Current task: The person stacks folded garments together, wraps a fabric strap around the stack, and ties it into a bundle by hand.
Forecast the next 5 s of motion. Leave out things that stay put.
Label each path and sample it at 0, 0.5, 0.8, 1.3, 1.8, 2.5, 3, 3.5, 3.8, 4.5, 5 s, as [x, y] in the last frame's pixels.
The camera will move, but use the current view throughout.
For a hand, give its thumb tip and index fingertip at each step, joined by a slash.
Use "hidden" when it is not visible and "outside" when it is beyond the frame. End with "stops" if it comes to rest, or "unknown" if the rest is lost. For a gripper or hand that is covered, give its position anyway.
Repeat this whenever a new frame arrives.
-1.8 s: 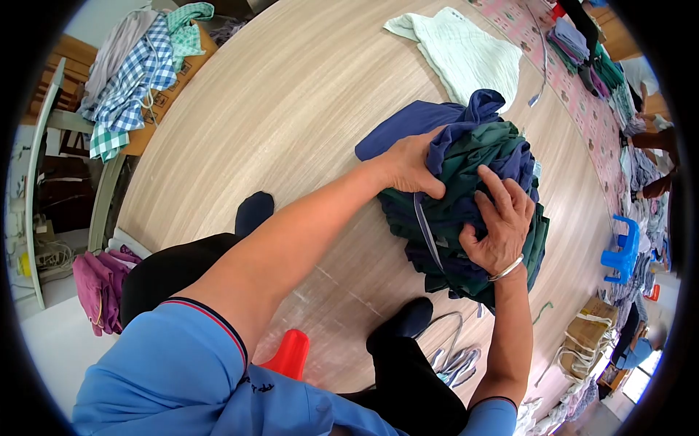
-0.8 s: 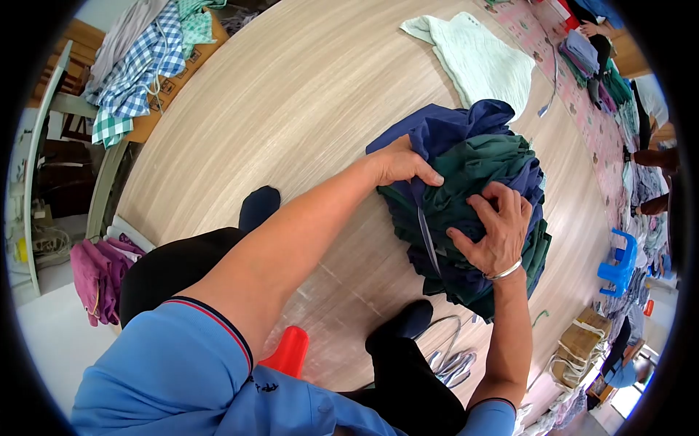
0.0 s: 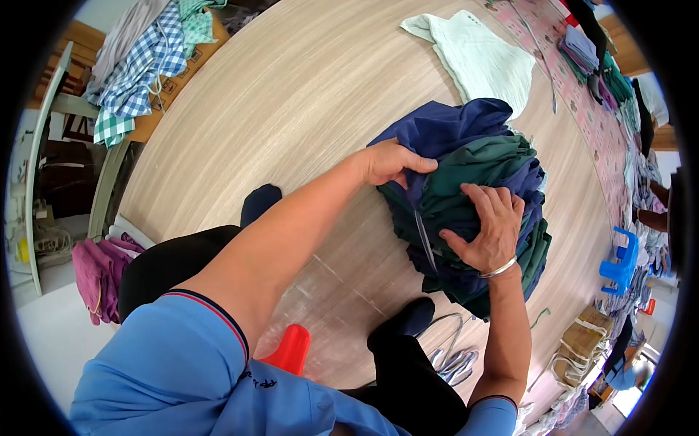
stack of navy and green folded garments: [467, 202] [462, 203] [460, 202] [462, 202] [462, 204] [450, 197] [458, 196] [448, 226] [457, 224] [409, 248] [403, 267]
gray-white fabric strap: [425, 238] [425, 238] [425, 238] [425, 238] [425, 238] [425, 238] [461, 149] [436, 163] [416, 210] [370, 303] [394, 275]
left hand: [435, 163]/[441, 160] [426, 178]/[435, 171] [421, 176]/[430, 170] [433, 189]/[437, 159] [408, 164]/[415, 151] [403, 138]/[408, 135] [460, 176]/[451, 185] [410, 125]/[393, 113] [445, 130]/[436, 125] [337, 180]/[334, 180] [332, 181]/[331, 180]
right hand: [452, 232]/[466, 186] [451, 233]/[463, 194] [448, 238]/[463, 209] [446, 239]/[458, 208] [447, 240]/[460, 210] [447, 233]/[466, 207] [416, 260]/[431, 238] [546, 318]/[548, 309] [499, 304]/[494, 296] [512, 279]/[496, 275] [480, 282]/[466, 284]

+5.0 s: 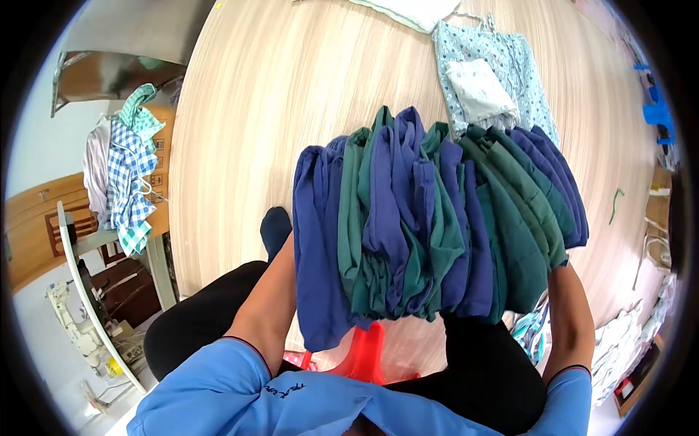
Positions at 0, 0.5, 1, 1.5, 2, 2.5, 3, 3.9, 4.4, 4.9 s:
stack of navy and green folded garments: [431, 223] [415, 205] [428, 221] [399, 222] [363, 245] [376, 207] [397, 205] [443, 216] [429, 211] [440, 236]
gray-white fabric strap: [427, 236] [438, 197] [446, 206] [401, 203] [375, 204] [395, 163] [413, 187] [459, 196] [446, 187] [497, 212]
left hand: [310, 179]/[317, 176] [336, 210]/[327, 205] [393, 247]/[340, 188] [396, 229]/[346, 186] [393, 243]/[346, 190] [358, 207]/[357, 162] [390, 214]/[364, 204] [313, 192]/[309, 185] [334, 213]/[347, 219] [319, 225]/[326, 231]
right hand: [525, 201]/[512, 209] [513, 206]/[503, 215] [555, 191]/[567, 169] [413, 227]/[445, 213] [342, 178]/[388, 118] [359, 128]/[402, 100] [359, 135]/[390, 107] [582, 205]/[578, 220] [529, 198]/[521, 194] [541, 285]/[561, 238]

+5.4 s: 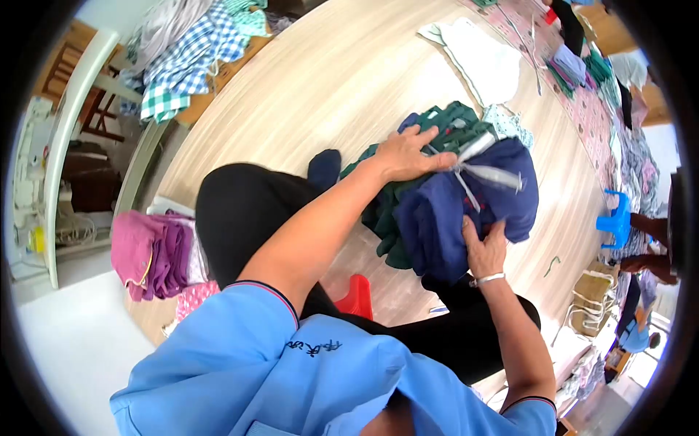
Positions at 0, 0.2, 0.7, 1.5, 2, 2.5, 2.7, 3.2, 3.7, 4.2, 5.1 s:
stack of navy and green folded garments: [448, 196] [428, 217] [434, 187] [434, 179] [428, 177] [435, 177] [436, 175] [435, 178] [441, 176] [446, 188] [446, 163]
gray-white fabric strap: [464, 167] [443, 206] [465, 159] [462, 148] [460, 133] [461, 136] [461, 125] [451, 112] [434, 107] [422, 122] [425, 151]
left hand: [450, 169]/[432, 130] [433, 196]/[421, 151] [455, 165]/[452, 146] [456, 143]/[449, 139] [457, 144]/[451, 138] [457, 143]/[449, 137] [458, 141]/[447, 134] [448, 135]/[440, 132] [436, 112]/[423, 117] [373, 80]/[383, 82] [393, 84]/[382, 86]
right hand: [459, 227]/[486, 223] [434, 261]/[457, 255] [495, 172]/[491, 158] [473, 120]/[474, 116] [466, 112]/[470, 119] [471, 122]/[459, 114] [478, 63]/[471, 63] [444, 107]/[462, 116] [472, 74]/[467, 109] [451, 132]/[449, 161] [499, 173]/[488, 198]

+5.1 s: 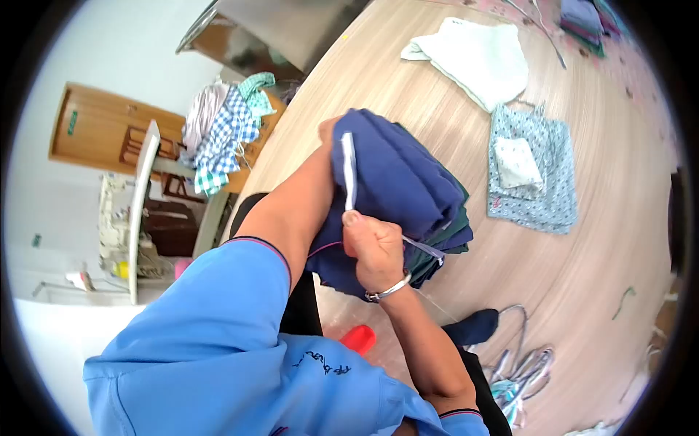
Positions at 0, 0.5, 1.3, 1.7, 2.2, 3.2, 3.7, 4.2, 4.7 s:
stack of navy and green folded garments: [391, 202] [416, 262] [435, 257] [417, 288] [419, 271] [398, 305] [360, 308] [349, 272] [353, 271]
gray-white fabric strap: [351, 196] [389, 230] [405, 286] [378, 302] [439, 245] [461, 268] [434, 292] [401, 257] [404, 249]
left hand: [340, 131]/[335, 136] [521, 214]/[519, 216] [519, 192]/[505, 196] [457, 184]/[465, 178] [403, 281]/[422, 270] [429, 298]/[414, 319] [375, 316]/[366, 338] [322, 278]/[322, 299] [303, 262]/[301, 285]
right hand: [355, 209]/[356, 245] [310, 261]/[329, 275] [463, 219]/[468, 197] [463, 217]/[464, 209] [457, 218]/[459, 209] [458, 239]/[475, 252] [482, 251]/[470, 261] [450, 227]/[457, 224] [457, 206]/[465, 211]

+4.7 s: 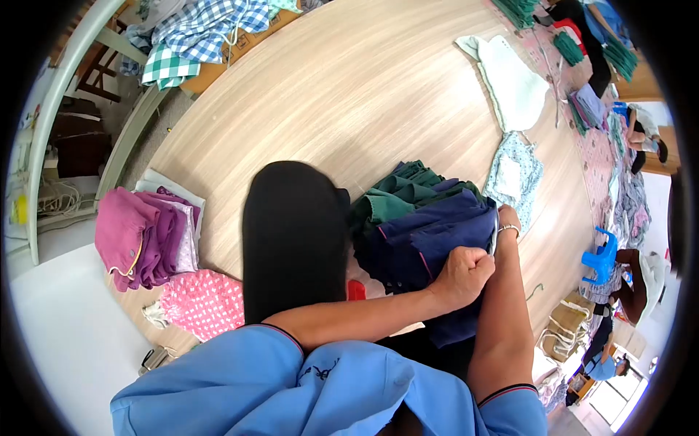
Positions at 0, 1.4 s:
stack of navy and green folded garments: [426, 240] [441, 228]
gray-white fabric strap: [494, 234] [489, 251]

